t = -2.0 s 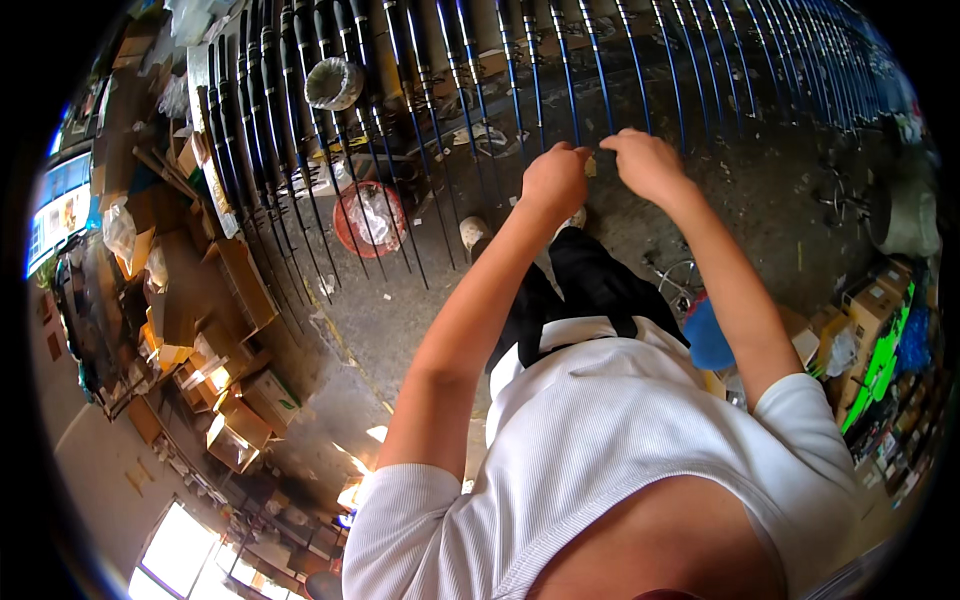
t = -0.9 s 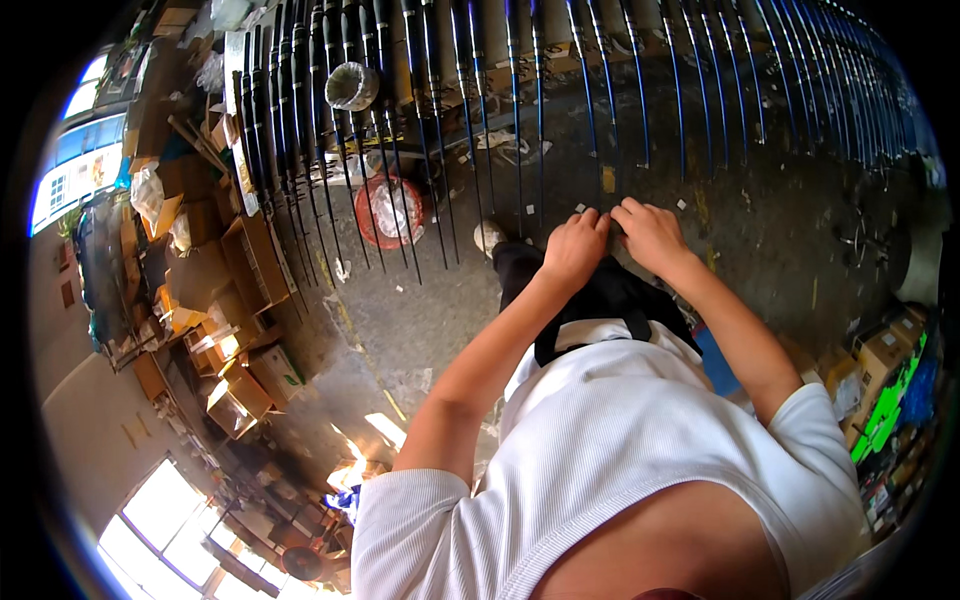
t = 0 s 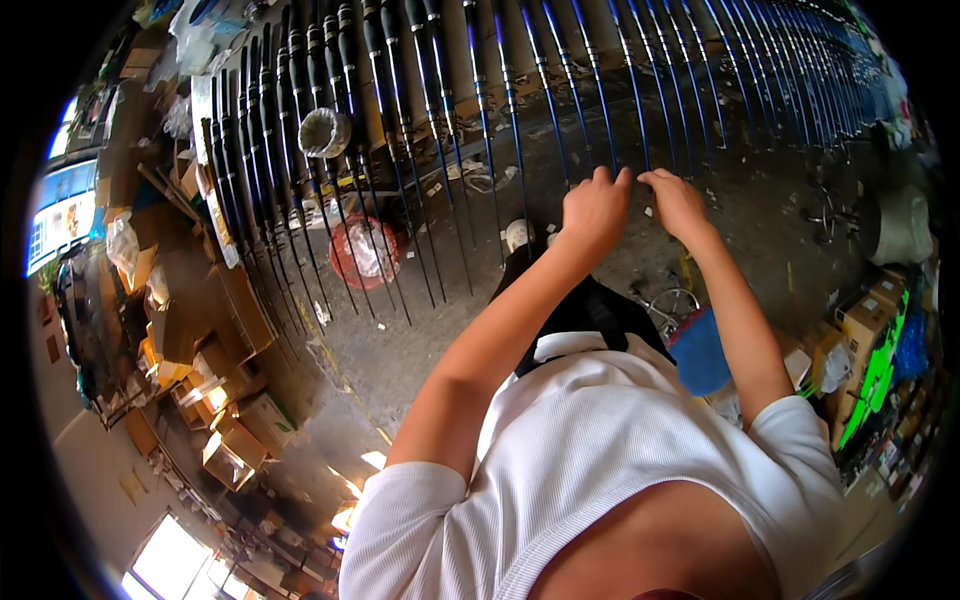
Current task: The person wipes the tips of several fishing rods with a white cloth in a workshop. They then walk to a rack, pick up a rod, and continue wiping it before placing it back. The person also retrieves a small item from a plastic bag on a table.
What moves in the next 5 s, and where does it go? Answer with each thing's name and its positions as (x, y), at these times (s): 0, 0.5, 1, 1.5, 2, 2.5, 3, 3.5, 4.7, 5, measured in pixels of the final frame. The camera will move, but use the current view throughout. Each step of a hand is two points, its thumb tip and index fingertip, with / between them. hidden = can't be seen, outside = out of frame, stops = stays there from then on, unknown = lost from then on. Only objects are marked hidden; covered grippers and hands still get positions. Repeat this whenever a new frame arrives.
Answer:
blue and black fishing rod: (631, 72) (634, 94) (633, 88) hidden hidden hidden hidden hidden hidden hidden
blue and black fishing rod: (597, 75) (613, 90) (606, 86) hidden hidden hidden hidden hidden hidden hidden
left hand: (613, 204)/(620, 177) (626, 182)/(633, 171) (625, 206)/(628, 190) (663, 200)/(657, 182) unknown
right hand: (658, 194)/(644, 178) (667, 181)/(647, 168) (658, 229)/(650, 218) (733, 244)/(730, 234) (816, 237)/(816, 233) (844, 252)/(843, 246) (870, 246)/(869, 242) (893, 186)/(892, 181) (889, 112)/(884, 108) (886, 103)/(881, 100)

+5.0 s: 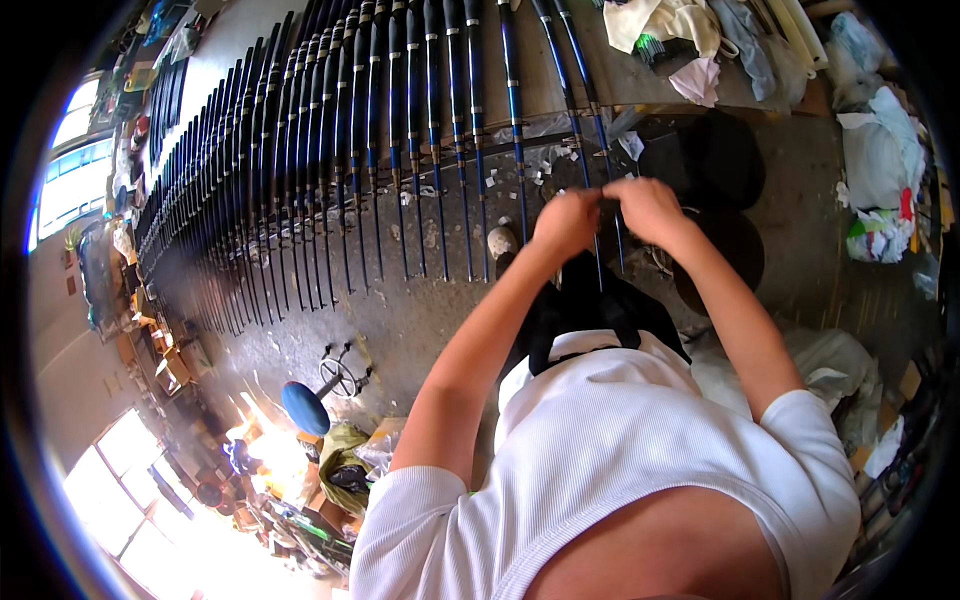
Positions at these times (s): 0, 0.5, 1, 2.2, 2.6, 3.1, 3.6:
blue and black fishing rod: (514, 105) (514, 105) (528, 99) (537, 88) stops
blue and black fishing rod: (477, 108) (477, 108) (477, 108) (495, 94) (511, 100) stops
blue and black fishing rod: (434, 108) (434, 108) (434, 108) (434, 108) (434, 108) (454, 122) (453, 119)
left hand: (594, 214)/(595, 198) (596, 278)/(595, 232) (565, 255)/(562, 235) (533, 227)/(534, 215) (481, 246)/(483, 233) (476, 234)/(487, 225) (493, 258)/(492, 238)
right hand: (623, 203)/(608, 197) (626, 257)/(611, 229) (627, 232)/(616, 218) (568, 240)/(568, 231) (546, 251)/(532, 232) (512, 230)/(500, 222) (521, 249)/(509, 233)

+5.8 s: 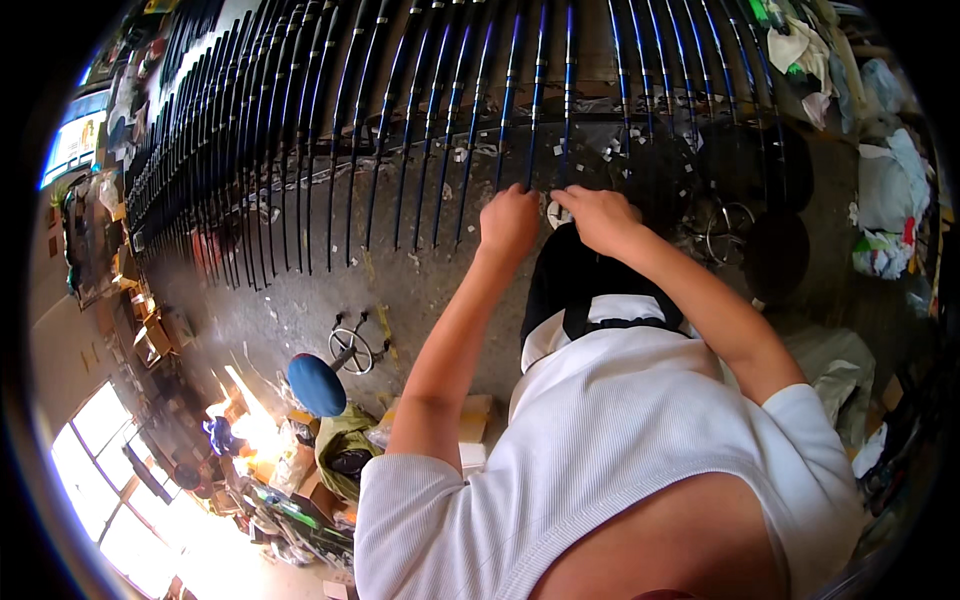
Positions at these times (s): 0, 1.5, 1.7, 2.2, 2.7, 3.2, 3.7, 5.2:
blue and black fishing rod: (569, 82) (594, 69) (596, 83) (596, 83) (596, 83) (596, 83) hidden hidden
blue and black fishing rod: (538, 87) (568, 70) (568, 82) (568, 82) (568, 82) (568, 82) hidden hidden
blue and black fishing rod: (509, 87) (509, 87) (509, 87) (518, 93) (531, 104) (564, 94) (568, 80) (568, 80)
blue and black fishing rod: (480, 90) (480, 90) (480, 90) (493, 95) (515, 102) (547, 92) (554, 79) (554, 79)
blue and black fishing rod: hidden (460, 100) (460, 100) (460, 100) (460, 100) (460, 100) (475, 107) (524, 81)
blue and black fishing rod: hidden (440, 100) (440, 100) (440, 100) (440, 100) (440, 100) (453, 105) (501, 81)
left hand: (525, 214)/(537, 202) (565, 226)/(574, 203) (550, 225)/(560, 202) (477, 237)/(491, 226) (489, 230)/(500, 195) (535, 239)/(539, 224) (439, 237)/(449, 225) (505, 235)/(509, 219)
right hand: (583, 217)/(563, 204) (602, 217)/(599, 211) (599, 222)/(598, 209) (523, 246)/(510, 231) (535, 226)/(526, 194) (564, 231)/(559, 217) (481, 243)/(466, 232) (540, 232)/(536, 220)

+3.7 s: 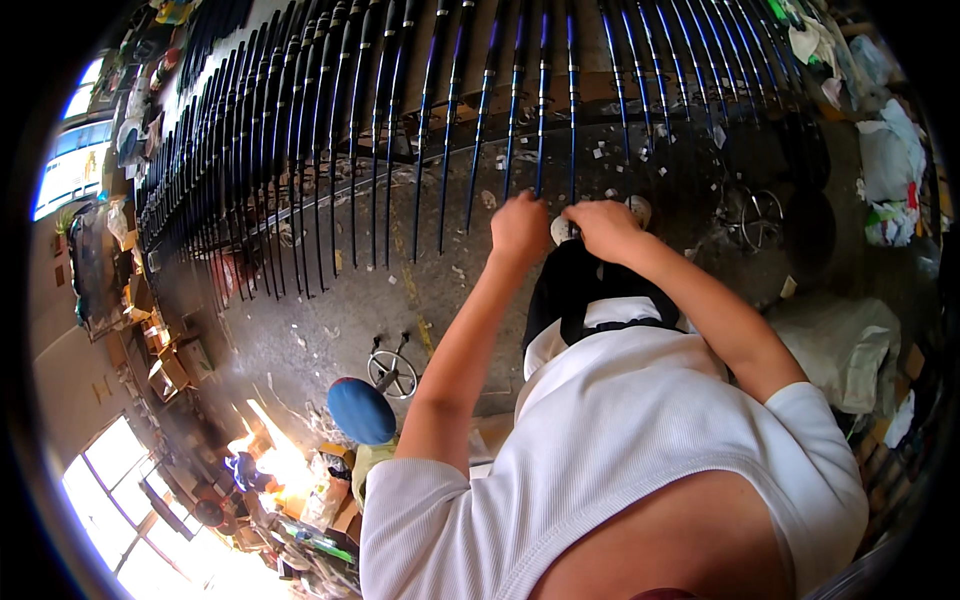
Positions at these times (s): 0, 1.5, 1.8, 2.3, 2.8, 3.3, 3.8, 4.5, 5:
blue and black fishing rod: (573, 90) (611, 70) (603, 71) (608, 71) hidden hidden hidden hidden hidden
blue and black fishing rod: (543, 90) (587, 70) (576, 73) (583, 74) hidden hidden hidden hidden hidden
blue and black fishing rod: (514, 93) (514, 93) (514, 93) (542, 86) (547, 83) (569, 76) (557, 80) (557, 80) hidden
blue and black fishing rod: (485, 96) (485, 96) (485, 96) (510, 91) (527, 85) (548, 79) (537, 84) (537, 84) hidden
blue and black fishing rod: hidden (454, 94) (454, 94) (454, 94) (454, 94) (454, 94) (456, 105) (472, 99) (501, 82)
blue and black fishing rod: hidden (427, 97) (427, 97) (427, 97) (427, 97) (427, 97) (433, 111) (459, 102) (473, 89)
left hand: (535, 222)/(542, 211) (602, 218)/(604, 202) (592, 222)/(595, 195) (502, 225)/(511, 211) (521, 189)/(523, 152) (562, 215)/(564, 209) (420, 243)/(433, 225) (468, 245)/(469, 208) (495, 224)/(497, 208)
right hand: (584, 225)/(565, 215) (634, 213)/(631, 201) (628, 207)/(623, 197) (559, 224)/(538, 213) (567, 185)/(553, 158) (592, 216)/(586, 206) (474, 247)/(454, 239) (491, 227)/(483, 201) (529, 209)/(524, 198)

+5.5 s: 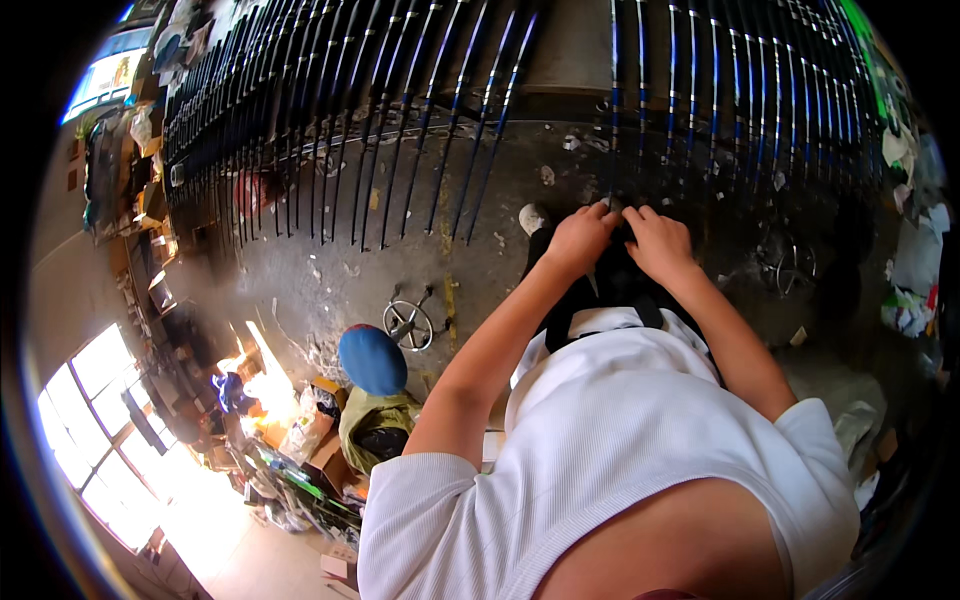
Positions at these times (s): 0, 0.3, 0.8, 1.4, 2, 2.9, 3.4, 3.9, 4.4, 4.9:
blue and black fishing rod: (511, 84) (511, 84) (536, 93) (548, 90) (591, 95) (557, 84) hidden hidden hidden hidden
blue and black fishing rod: (490, 87) (490, 87) (496, 93) (530, 88) (567, 90) (572, 90) (575, 91) hidden hidden hidden
blue and black fishing rod: hidden (451, 93) (451, 93) (451, 93) (451, 93) (484, 91) (512, 97) (511, 64) (511, 64) hidden
blue and black fishing rod: hidden (420, 95) (420, 95) (420, 95) (420, 95) (463, 93) (495, 95) (495, 68) (495, 68) hidden
blue and black fishing rod: hidden hidden hidden hidden (390, 105) (390, 105) (390, 105) (390, 105) (398, 103) (416, 98)
blue and black fishing rod: hidden hidden hidden hidden (365, 108) (365, 108) (365, 108) (365, 108) (372, 107) (396, 100)
left hand: (608, 238)/(614, 221) (520, 221)/(529, 206) (470, 232)/(488, 221) (516, 225)/(527, 193) (559, 229)/(571, 204) (470, 171)/(484, 146) (507, 219)/(508, 203) (429, 221)/(430, 197) (376, 223)/(393, 211) (403, 173)/(412, 151)
right hand: (634, 237)/(630, 219) (574, 230)/(563, 207) (522, 244)/(516, 232) (538, 240)/(537, 214) (598, 225)/(593, 212) (514, 171)/(499, 149) (523, 219)/(524, 212) (507, 227)/(499, 210) (422, 235)/(409, 219) (443, 190)/(438, 163)

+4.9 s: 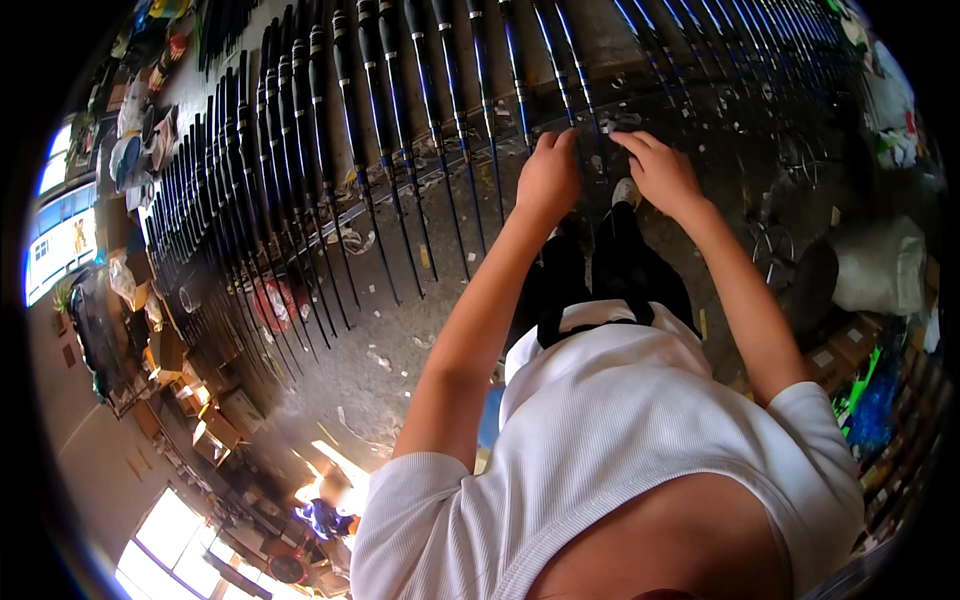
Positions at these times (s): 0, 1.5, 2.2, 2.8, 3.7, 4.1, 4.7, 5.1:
blue and black fishing rod: (582, 75) (621, 66) hidden hidden hidden hidden hidden hidden
blue and black fishing rod: (561, 78) (593, 73) hidden hidden hidden hidden hidden hidden
blue and black fishing rod: (519, 87) (534, 95) (542, 94) (558, 82) (561, 71) (561, 71) hidden hidden
blue and black fishing rod: (486, 99) (491, 109) (525, 100) (527, 94) (541, 79) (541, 79) hidden hidden
blue and black fishing rod: hidden (462, 127) (462, 127) (462, 127) (467, 126) (476, 122) (508, 94) (497, 93)
blue and black fishing rod: hidden (437, 135) (437, 135) (437, 135) (454, 132) (459, 128) (486, 102) (474, 106)
left hand: (574, 165)/(575, 140) (521, 241)/(520, 228) (558, 244)/(560, 205) (577, 233)/(574, 212) (487, 256)/(497, 240) (481, 215)/(479, 188) (546, 244)/(541, 209) (426, 270)/(430, 251)
right hand: (632, 170)/(614, 144) (581, 244)/(563, 237) (579, 250)/(570, 221) (607, 216)/(600, 206) (522, 253)/(504, 249) (530, 204)/(508, 181) (571, 209)/(560, 195) (480, 265)/(456, 252)

